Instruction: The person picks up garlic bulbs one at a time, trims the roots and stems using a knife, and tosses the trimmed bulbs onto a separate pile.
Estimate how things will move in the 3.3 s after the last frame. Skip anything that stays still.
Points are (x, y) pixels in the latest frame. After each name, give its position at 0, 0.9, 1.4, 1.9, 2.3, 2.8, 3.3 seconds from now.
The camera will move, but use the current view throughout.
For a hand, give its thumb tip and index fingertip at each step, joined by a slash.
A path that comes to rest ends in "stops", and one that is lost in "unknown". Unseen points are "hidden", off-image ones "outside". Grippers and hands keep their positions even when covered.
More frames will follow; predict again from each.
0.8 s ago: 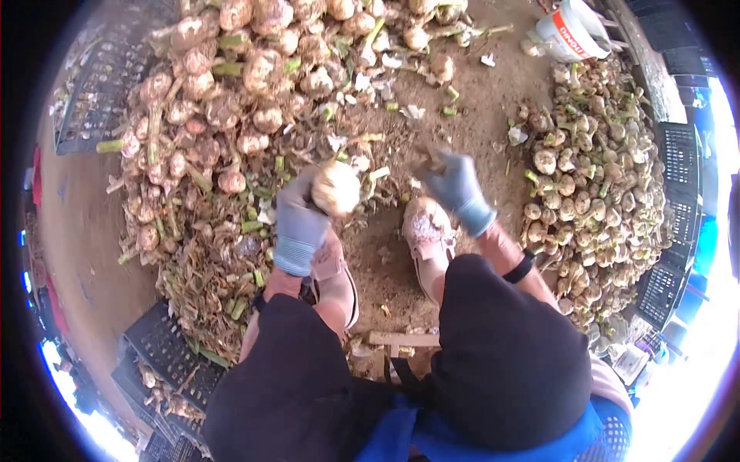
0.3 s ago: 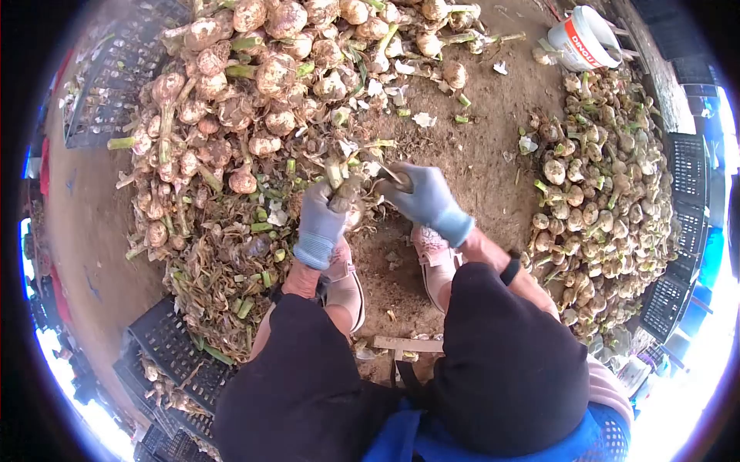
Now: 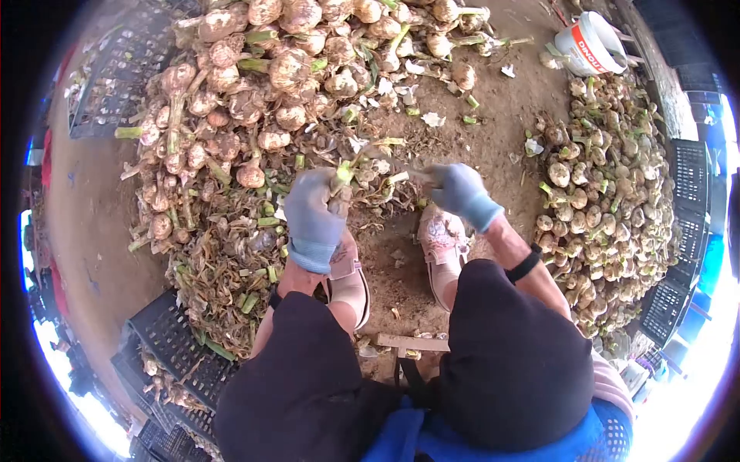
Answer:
knife: (414, 174) (486, 165) (347, 160) (334, 203) (439, 129) (373, 140) (432, 149)
garlic bulb: (250, 176) (276, 166) (331, 175) (352, 182) (336, 191) (356, 184) (340, 183)
left hand: (349, 185)/(346, 177) (286, 179)/(270, 143) (331, 194)/(345, 165) (351, 210)/(360, 192) (345, 199)/(346, 182) (361, 168)/(358, 158) (355, 178)/(343, 172)
right hand: (423, 187)/(420, 175) (487, 182)/(488, 159) (381, 189)/(382, 168) (394, 204)/(386, 180) (439, 159)/(444, 148) (380, 179)/(381, 191) (425, 185)/(424, 171)

